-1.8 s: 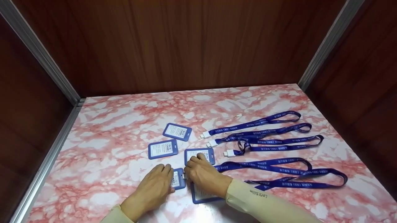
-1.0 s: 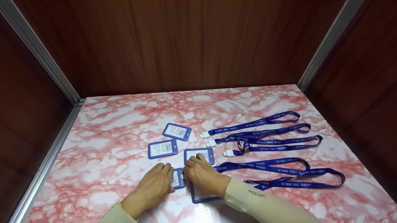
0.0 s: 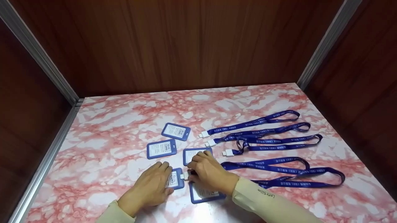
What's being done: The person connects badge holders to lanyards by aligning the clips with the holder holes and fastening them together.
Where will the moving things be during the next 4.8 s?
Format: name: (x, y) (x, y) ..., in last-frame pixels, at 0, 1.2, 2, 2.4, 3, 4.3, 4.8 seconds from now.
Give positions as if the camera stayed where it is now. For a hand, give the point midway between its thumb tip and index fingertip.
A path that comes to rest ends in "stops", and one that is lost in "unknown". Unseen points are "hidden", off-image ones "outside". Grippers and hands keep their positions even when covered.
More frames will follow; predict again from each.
left hand: (176, 177) (181, 174) (183, 170) (184, 169) (186, 169) (189, 174) (188, 173)
right hand: (192, 171) (199, 166) (206, 163) (210, 161) (216, 159) (229, 150) (231, 150)

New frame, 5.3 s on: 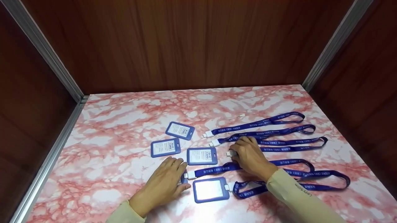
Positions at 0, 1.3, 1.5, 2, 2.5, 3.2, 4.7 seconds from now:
left hand: (192, 172) (196, 163) (196, 160) (197, 155) (197, 153) (198, 155) (199, 157)

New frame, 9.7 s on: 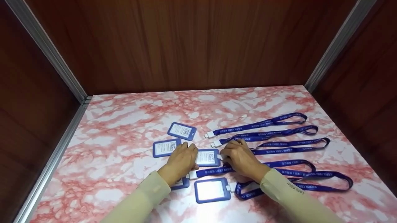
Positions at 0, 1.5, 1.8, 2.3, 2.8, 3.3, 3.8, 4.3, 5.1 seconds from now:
left hand: (200, 158) (193, 153) (187, 153) (186, 157) (187, 160) (187, 163) (187, 164) (185, 167) (183, 168)
right hand: (225, 155) (227, 152) (227, 152) (227, 150) (227, 147) (228, 145) (225, 144) (223, 142) (221, 142)

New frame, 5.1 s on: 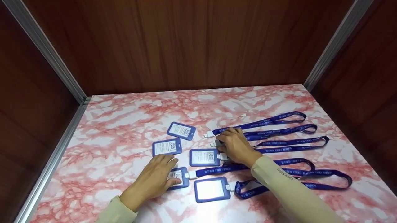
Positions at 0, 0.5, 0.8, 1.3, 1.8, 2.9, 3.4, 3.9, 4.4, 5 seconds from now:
left hand: (183, 168) (184, 170) (184, 170) (184, 170) (183, 169) (182, 162) (180, 156) (178, 151) (176, 146) (175, 145)

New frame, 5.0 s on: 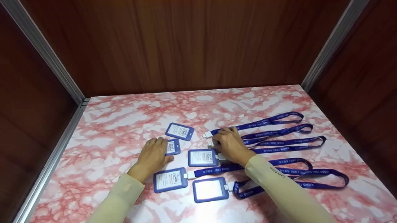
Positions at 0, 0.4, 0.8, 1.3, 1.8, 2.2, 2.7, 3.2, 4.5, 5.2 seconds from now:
blue lanyard with white clip: (264, 133) (264, 133) (264, 134) (263, 134) (261, 135) (260, 135) (259, 136) (257, 136) (254, 137) (252, 137)
right hand: (217, 142) (218, 142) (217, 142) (215, 142) (212, 141) (210, 141) (211, 142) (210, 143) (205, 141) (202, 142)

